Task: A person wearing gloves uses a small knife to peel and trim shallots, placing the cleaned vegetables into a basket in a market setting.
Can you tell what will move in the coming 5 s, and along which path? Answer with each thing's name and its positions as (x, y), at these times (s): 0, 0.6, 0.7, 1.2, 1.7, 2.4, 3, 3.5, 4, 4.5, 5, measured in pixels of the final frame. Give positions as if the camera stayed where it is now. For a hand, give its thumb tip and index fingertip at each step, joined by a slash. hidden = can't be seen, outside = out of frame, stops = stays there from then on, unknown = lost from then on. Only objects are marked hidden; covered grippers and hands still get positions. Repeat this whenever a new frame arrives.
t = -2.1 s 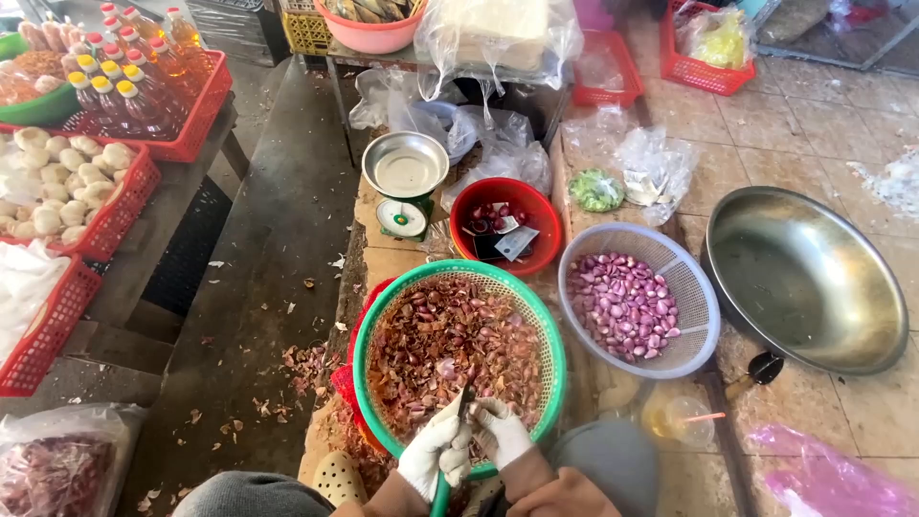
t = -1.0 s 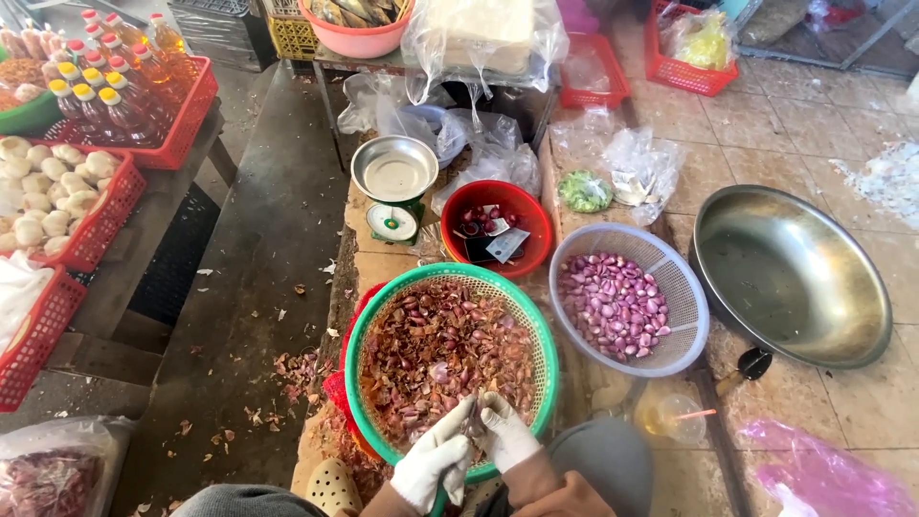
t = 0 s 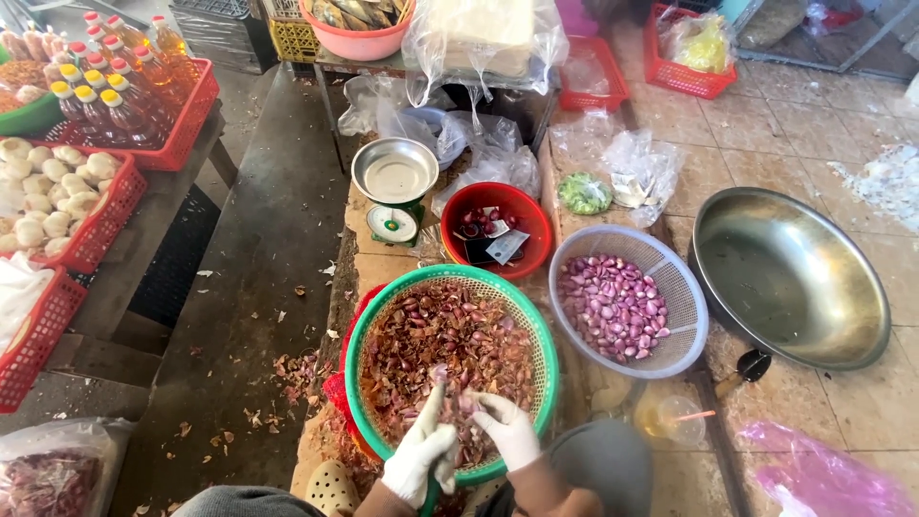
small knife with green handle: (437, 445) (446, 462) (445, 461) (431, 453) (440, 455) (438, 462) (451, 457) (442, 470) (436, 458) (445, 463) (445, 462)
left hand: (460, 429)/(441, 382) (471, 443)/(465, 395) (466, 431)/(464, 389) (445, 430)/(418, 388) (459, 431)/(447, 390) (446, 416)/(446, 397) (476, 443)/(464, 399) (465, 435)/(475, 418) (467, 437)/(444, 379) (470, 441)/(466, 396) (464, 439)/(463, 395)
right hand: (473, 414)/(471, 392) (479, 408)/(475, 400) (478, 410)/(472, 393) (502, 392)/(488, 391) (471, 406)/(468, 396) (469, 408)/(470, 397) (478, 408)/(481, 404) stops

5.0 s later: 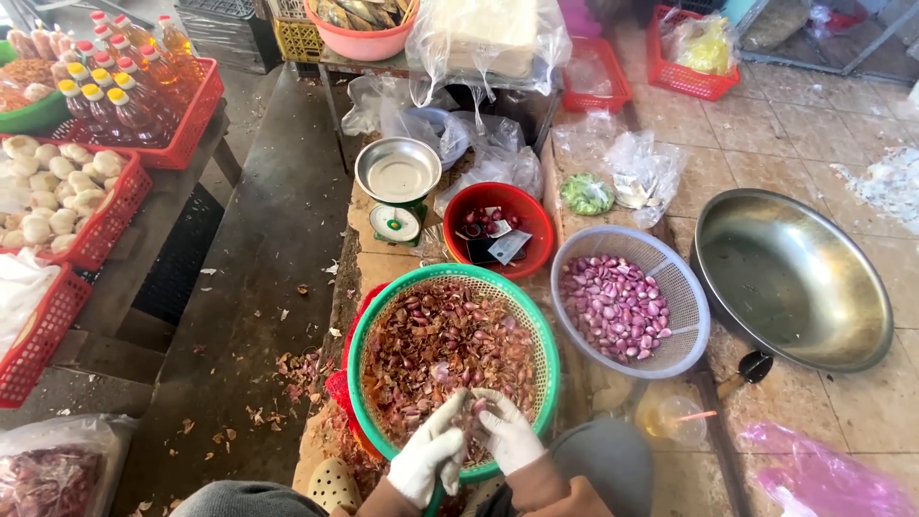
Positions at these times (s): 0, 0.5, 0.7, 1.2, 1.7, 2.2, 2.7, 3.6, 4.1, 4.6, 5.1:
shallot: hidden hidden hidden hidden hidden (473, 391) (473, 403) (469, 404) (475, 404) (479, 408) (479, 411)
left hand: (466, 437)/(464, 393) (460, 424)/(453, 394) (473, 446)/(464, 397) (468, 433)/(463, 396) (446, 421)/(431, 396) (456, 428)/(445, 389) (474, 436)/(466, 400) (470, 433)/(465, 393) (477, 441)/(470, 395) stops
right hand: (479, 413)/(475, 392) (475, 412)/(473, 401) (482, 408)/(473, 392) (480, 408)/(480, 402) (516, 362)/(521, 344) (475, 397)/(466, 388) (478, 403)/(476, 399) (476, 408)/(470, 392) (480, 405)/(477, 394) (470, 417)/(476, 406) (479, 412)/(481, 400)

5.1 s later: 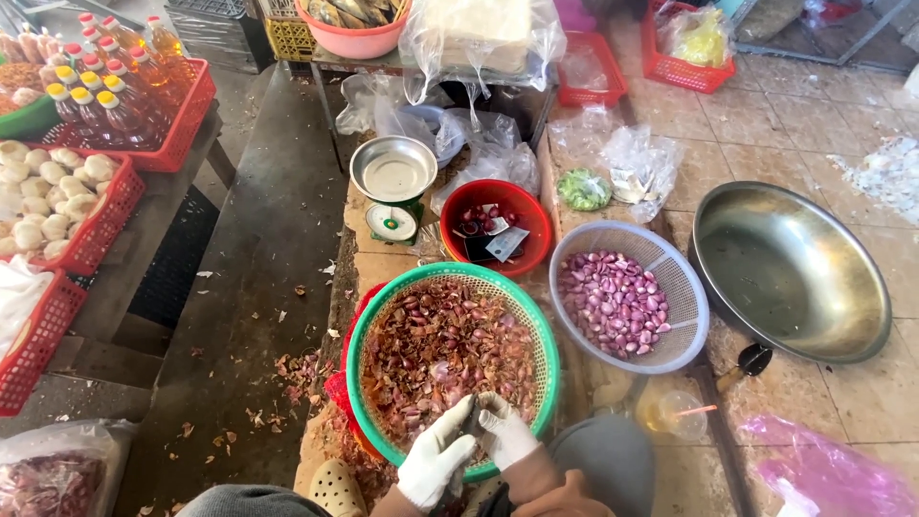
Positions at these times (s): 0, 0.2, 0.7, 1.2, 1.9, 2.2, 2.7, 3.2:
small knife with green handle: (458, 454) (449, 457) (451, 459) (456, 454) (460, 447) (470, 462) (467, 474) (453, 472)
left hand: (474, 440)/(469, 399) (462, 430)/(466, 393) (467, 436)/(468, 394) (464, 435)/(466, 403) (474, 434)/(466, 398) (486, 457)/(481, 410) (484, 468)/(485, 419) (468, 450)/(453, 405)
right hand: (479, 412)/(480, 400) (478, 410)/(477, 412) (480, 412)/(479, 404) (473, 412)/(472, 398) (480, 410)/(482, 395) (488, 419)/(489, 403) (490, 432)/(486, 401) (494, 422)/(492, 407)

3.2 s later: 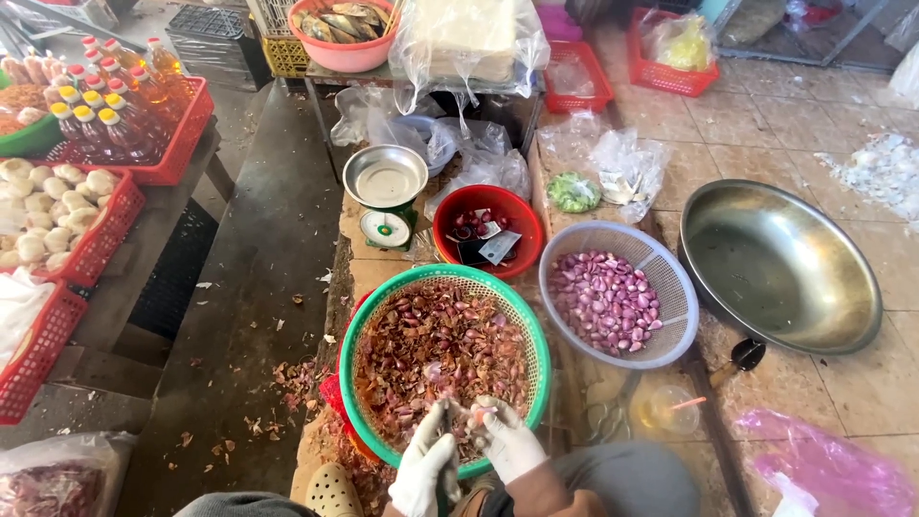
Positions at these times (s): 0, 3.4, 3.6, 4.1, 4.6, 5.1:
small knife with green handle: (442, 462) (466, 443) (505, 430) (574, 377) (553, 371) (422, 388)
smartphone: hidden (578, 405) (576, 396) (592, 468) outside (622, 504)
left hand: (456, 439)/(443, 398) (478, 439)/(478, 420) (537, 437)/(532, 394) (601, 410)/(585, 407) (586, 326)/(595, 332) (438, 359)/(447, 359)
right hand: (485, 416)/(483, 401) (579, 408)/(563, 398) (601, 401)/(572, 388) (656, 480)/(560, 475) outside outside

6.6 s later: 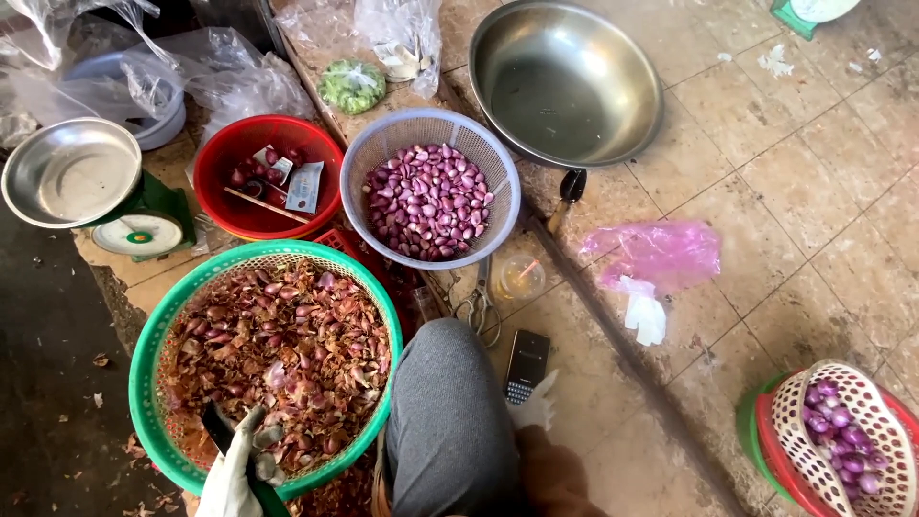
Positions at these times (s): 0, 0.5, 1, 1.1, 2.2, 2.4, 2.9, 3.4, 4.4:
small knife with green handle: (241, 464) (251, 455) (276, 464) (274, 465) (246, 350) (274, 365) (308, 396) (414, 445) (222, 378)
smartphone: (526, 371) (540, 358) (476, 404) (477, 408) (471, 416) (471, 416) (471, 416) (473, 421) (424, 401)
shallot: hidden hidden hidden hidden hidden hidden (343, 383) (433, 414) (225, 374)
left hand: (242, 423)/(258, 409) (258, 426)/(267, 411) (277, 431)/(290, 411) (277, 431)/(290, 411) (265, 357)/(240, 333) (294, 366)/(273, 353) (332, 381)/(348, 384) (441, 424)/(452, 403) (238, 370)/(220, 336)
right hand: (493, 391)/(561, 370) (513, 394)/(596, 373) (461, 453)/(530, 402) (453, 459)/(531, 405) (529, 401)/(515, 378) (525, 404)/(516, 377) (517, 395)/(503, 389) (505, 404)/(494, 383) (468, 379)/(421, 394)

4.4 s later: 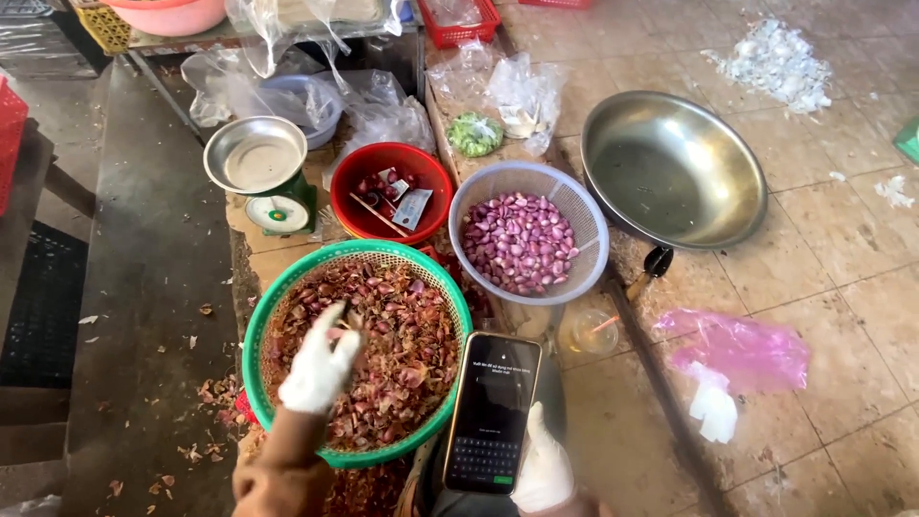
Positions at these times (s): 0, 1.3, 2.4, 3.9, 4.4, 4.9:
small knife with green handle: (342, 333) (423, 413) (411, 391) (346, 359) (306, 331) (334, 358)
smartphone: (492, 412) (483, 396) (535, 416) hidden hidden hidden
shallot: (345, 330) (423, 387) hidden hidden hidden hidden
left hand: (360, 328)/(346, 300) (447, 391)/(457, 386) (434, 362)/(444, 340) (370, 345)/(397, 341) (302, 360)/(320, 316) (322, 374)/(339, 341)
right hand: (538, 404)/(490, 405) (497, 450)/(484, 385) (603, 416)/(557, 412) unknown

